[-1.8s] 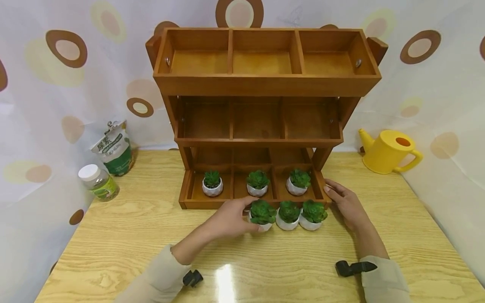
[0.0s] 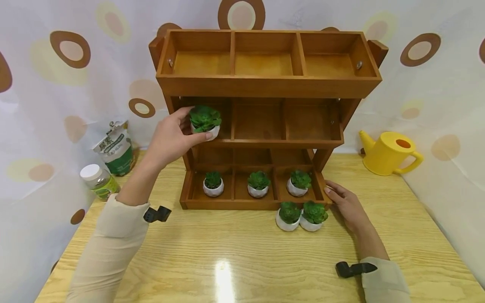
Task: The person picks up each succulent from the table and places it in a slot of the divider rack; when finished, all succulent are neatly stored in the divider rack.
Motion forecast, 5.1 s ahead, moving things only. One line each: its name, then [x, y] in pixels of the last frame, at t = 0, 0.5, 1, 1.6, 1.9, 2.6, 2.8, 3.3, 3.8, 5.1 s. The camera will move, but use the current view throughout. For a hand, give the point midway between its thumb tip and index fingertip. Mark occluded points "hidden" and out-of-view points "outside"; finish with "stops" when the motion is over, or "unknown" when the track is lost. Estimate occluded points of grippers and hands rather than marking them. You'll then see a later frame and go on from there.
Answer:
left hand: [214, 124] [213, 116] [214, 117] [216, 125] [215, 124] [219, 144] [219, 153] [251, 193] [267, 208] [290, 210]

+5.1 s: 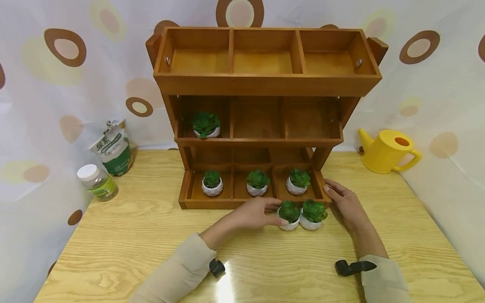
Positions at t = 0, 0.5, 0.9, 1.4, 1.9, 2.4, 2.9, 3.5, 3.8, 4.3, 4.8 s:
green succulent in white pot: [289, 215] [290, 218] [291, 221] [290, 221] [287, 219] [283, 206] [279, 195] [275, 167] [272, 155] [264, 131] [260, 118]
left hand: [289, 209] [292, 211] [296, 215] [298, 217] [296, 214] [290, 203] [287, 194] [283, 165] [281, 154] [272, 129] [268, 118]

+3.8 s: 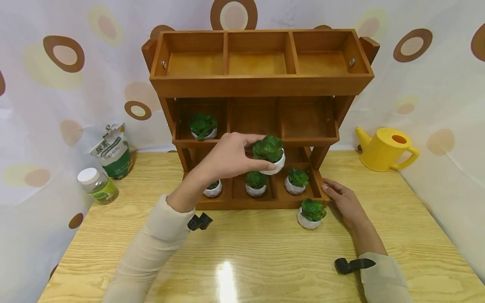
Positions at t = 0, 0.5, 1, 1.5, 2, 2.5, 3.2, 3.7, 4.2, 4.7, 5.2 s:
green succulent in white pot: [269, 155] [260, 131] [257, 119] [259, 121] [256, 124] stops
left hand: [277, 153] [268, 129] [264, 118] [267, 121] [267, 122] [266, 121] [285, 187] [293, 210] [303, 211] [307, 212] [308, 214]

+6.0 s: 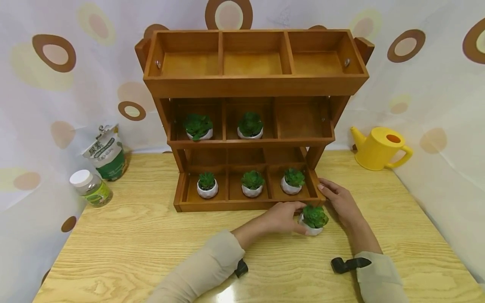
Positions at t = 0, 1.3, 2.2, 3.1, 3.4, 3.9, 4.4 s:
green succulent in white pot: [313, 220] [308, 182] [310, 135] [318, 122] [315, 124] [310, 124] [308, 125]
left hand: [312, 215] [310, 181] [309, 137] [316, 126] [313, 131] [313, 121] [303, 137]

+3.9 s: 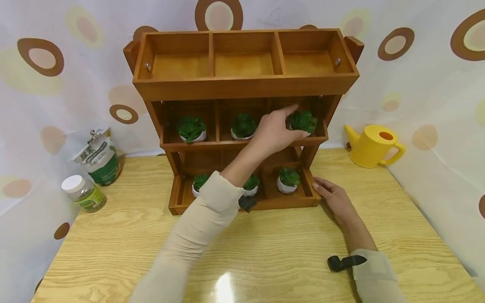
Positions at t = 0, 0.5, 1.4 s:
left hand: [306, 120] [295, 137] [209, 180]

